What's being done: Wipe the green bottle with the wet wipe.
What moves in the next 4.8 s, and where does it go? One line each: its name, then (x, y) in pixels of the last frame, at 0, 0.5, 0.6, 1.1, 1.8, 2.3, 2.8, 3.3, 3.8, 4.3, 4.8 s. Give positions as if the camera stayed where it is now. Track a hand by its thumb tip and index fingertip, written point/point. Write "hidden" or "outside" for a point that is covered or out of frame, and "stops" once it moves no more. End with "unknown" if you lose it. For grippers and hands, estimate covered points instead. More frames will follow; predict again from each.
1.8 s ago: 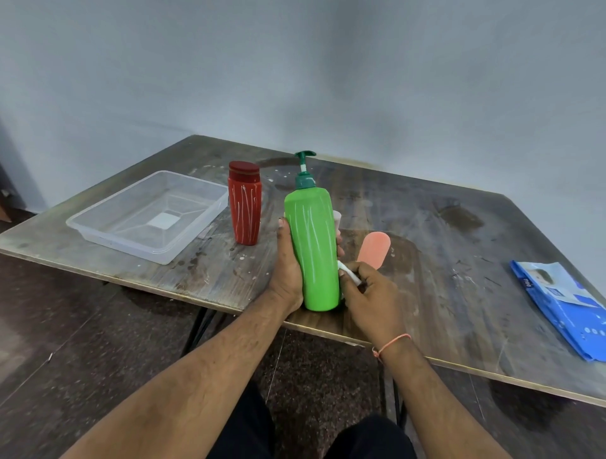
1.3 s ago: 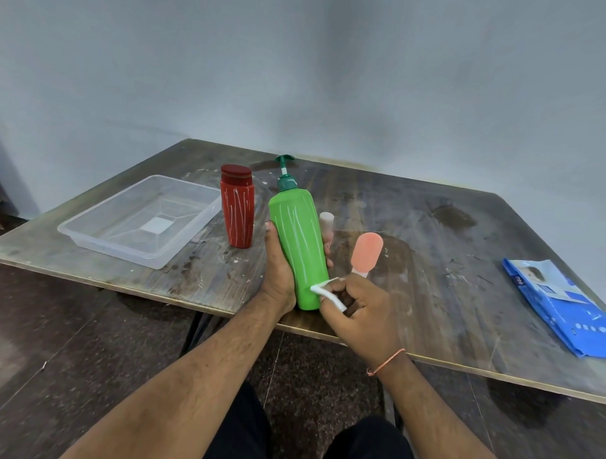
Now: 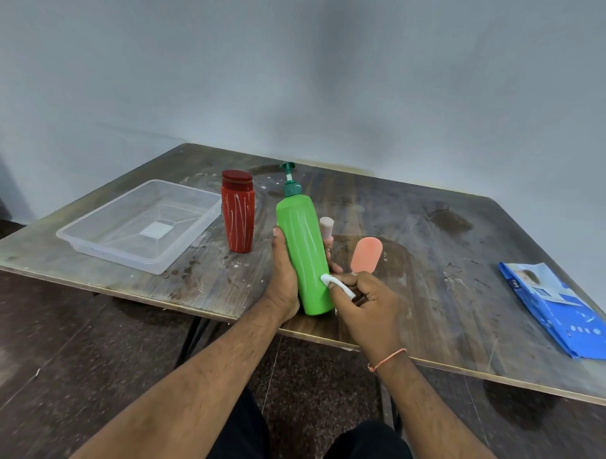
green pump bottle: (305, 252) (309, 251) (310, 251) (311, 250) (315, 250) (315, 250) (318, 255) (320, 251) (317, 253) (320, 255) (323, 256)
white wet wipe: (337, 284) (325, 290) (321, 301) (315, 290) (314, 274) (311, 285) (313, 235) (318, 272) (313, 241) (330, 207) (348, 223)
left hand: (279, 229)/(330, 235) (284, 229)/(328, 231) (286, 228)/(332, 234) (290, 225)/(330, 231) (302, 230)/(334, 235) (294, 231)/(331, 242) (298, 234)/(329, 243) (303, 229)/(333, 250) (301, 231)/(333, 243) (304, 232)/(342, 255) (301, 234)/(342, 246)
right hand: (331, 284)/(333, 281) (328, 299)/(322, 289) (323, 307)/(319, 299) (316, 302)/(312, 293) (314, 283)/(310, 275) (311, 290)/(310, 289) (320, 238)/(314, 232) (324, 278)/(317, 269) (319, 247)/(312, 236) (333, 208)/(331, 198) (347, 226)/(346, 216)

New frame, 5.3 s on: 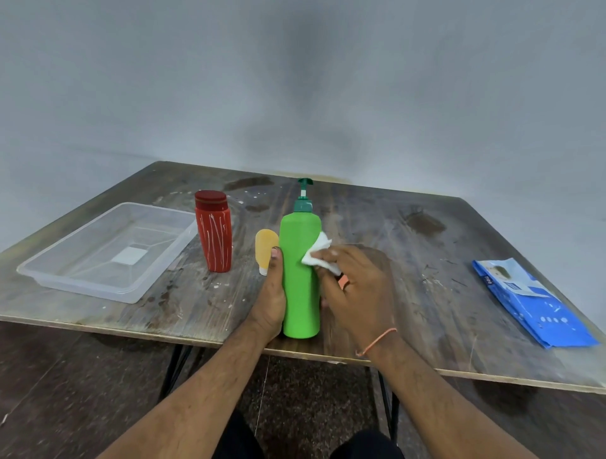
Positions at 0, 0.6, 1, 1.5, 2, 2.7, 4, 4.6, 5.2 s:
white wet wipe: (319, 255) (304, 276) (320, 263) (327, 277) (312, 283) (327, 246) (327, 288) (318, 303) (328, 220)
left hand: (277, 248)/(319, 254) (276, 251)/(312, 257) (276, 253)/(311, 256) (275, 252)/(305, 255) (281, 255)/(317, 262) (280, 255)/(322, 260) (282, 254)/(314, 262) (282, 252)/(319, 265) (288, 254)/(314, 262)
right hand: (326, 266)/(319, 253) (311, 289)/(303, 276) (326, 272)/(317, 260) (329, 280)/(320, 268) (316, 290)/(305, 280) (333, 254)/(324, 243) (333, 298)/(323, 287) (321, 310)/(314, 303) (330, 220)/(326, 213)

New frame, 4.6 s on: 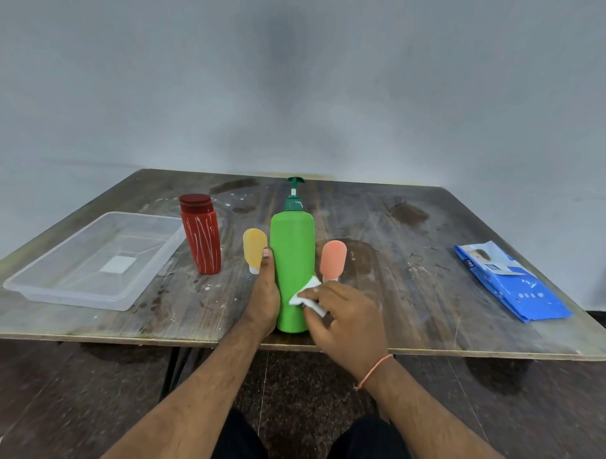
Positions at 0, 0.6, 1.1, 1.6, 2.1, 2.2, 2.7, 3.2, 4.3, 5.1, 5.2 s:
green pump bottle: (293, 267) (295, 270) (293, 269) (293, 267) (297, 267) (297, 268) (306, 270) (319, 272) (311, 269) (317, 270) (318, 269)
white wet wipe: (307, 295) (311, 215) (317, 262) (297, 292) (310, 276) (313, 260) (328, 215) (313, 217) (324, 212) (309, 209) (312, 209)
left hand: (269, 249)/(306, 260) (274, 250)/(301, 257) (271, 255)/(300, 254) (270, 254)/(306, 264) (281, 250)/(306, 261) (284, 251)/(307, 259) (295, 262)/(316, 259) (338, 299)/(325, 268) (339, 296)/(306, 266) (326, 312)/(323, 272) (330, 313)/(324, 270)
right hand: (310, 302)/(302, 296) (312, 215)/(309, 209) (317, 268)/(318, 266) (301, 306)/(293, 292) (311, 282)/(307, 268) (312, 262)/(314, 246) (324, 198)/(317, 208) (306, 233)/(308, 221) (300, 217)/(322, 220) (314, 223)/(320, 221) (313, 222)/(320, 218)

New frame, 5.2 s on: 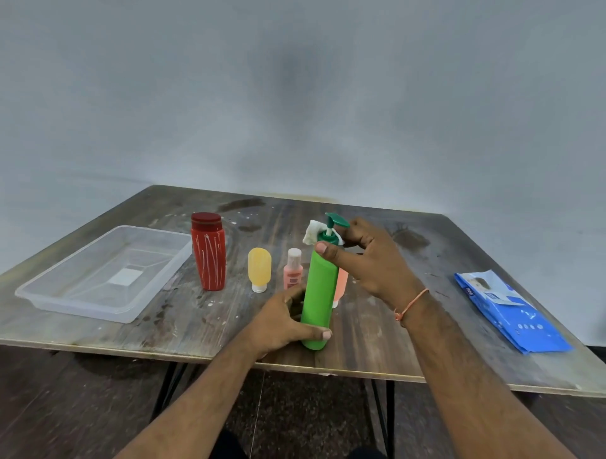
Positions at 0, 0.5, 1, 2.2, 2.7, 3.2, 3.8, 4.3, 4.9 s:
green pump bottle: (320, 291) (318, 284) (316, 284) (312, 288) (311, 286) (312, 282) (318, 282) (306, 282) (300, 284)
white wet wipe: (316, 232) (333, 232) (320, 227) (316, 266) (314, 261) (320, 244) (319, 313) (318, 294) (304, 320)
left hand: (329, 335)/(325, 292) (344, 319)/(324, 291) (332, 316)/(322, 292) (333, 318)/(320, 299) (329, 319)/(317, 302) (333, 319)/(319, 296) (329, 340)/(323, 292) (312, 280)/(318, 284) (297, 277)/(311, 281)
right hand: (317, 245)/(324, 241) (322, 245)/(328, 230) (320, 243)/(323, 226) (331, 276)/(325, 270) (326, 277)/(315, 271) (334, 260)/(322, 252) (332, 331)/(318, 325) (329, 307)/(319, 301) (312, 334)/(304, 325)

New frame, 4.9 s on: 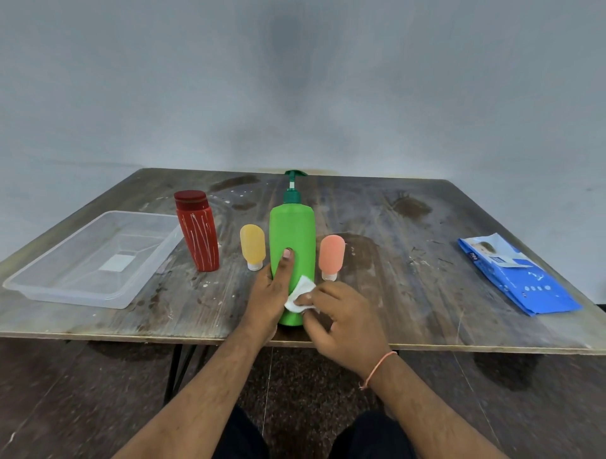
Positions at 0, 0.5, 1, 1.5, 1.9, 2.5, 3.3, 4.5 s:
green pump bottle: (294, 259) (299, 263) (291, 260) (302, 263) (283, 257) (277, 254) (298, 258) (301, 261)
white wet wipe: (299, 295) (325, 221) (301, 306) (322, 284) (318, 285) (312, 286) (324, 293) (307, 251)
left hand: (290, 252)/(305, 255) (297, 251)/(308, 255) (285, 250)/(301, 255) (295, 250)/(310, 260) (268, 246)/(298, 252) (259, 253)/(295, 249) (318, 274)/(300, 254) (282, 255)/(296, 250)
right hand: (309, 309)/(300, 301) (326, 234)/(325, 219) (305, 321)/(297, 312) (320, 294)/(313, 282) (282, 320)/(294, 298) (305, 305)/(310, 296) (309, 307)/(322, 289) (317, 266)/(304, 255)

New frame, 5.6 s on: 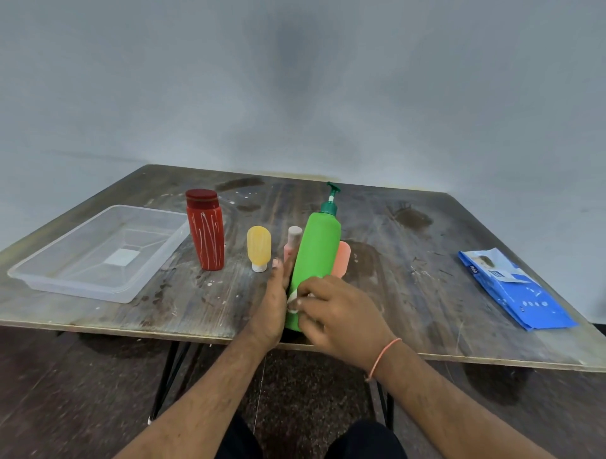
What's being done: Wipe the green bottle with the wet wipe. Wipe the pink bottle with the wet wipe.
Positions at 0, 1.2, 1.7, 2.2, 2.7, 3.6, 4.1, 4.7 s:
green pump bottle: (314, 265) (308, 266) (299, 264) (338, 271) (396, 259) (392, 244) stops
white wet wipe: (293, 301) (323, 285) (316, 320) (348, 319) (408, 305) (403, 288) (400, 292) (417, 302)
left hand: (281, 261)/(311, 252) (287, 257)/(306, 259) (273, 258)/(294, 262) (321, 280)/(329, 264) (375, 301)/(373, 279) (374, 288)/(371, 266) (339, 291)/(327, 284) (332, 289)/(332, 268)
right hand: (303, 312)/(297, 310) (329, 294)/(325, 285) (311, 329)/(315, 321) (322, 325)/(331, 298) (386, 305)/(390, 285) (383, 285)/(388, 272) (396, 299)/(403, 285) (427, 299)/(422, 291)

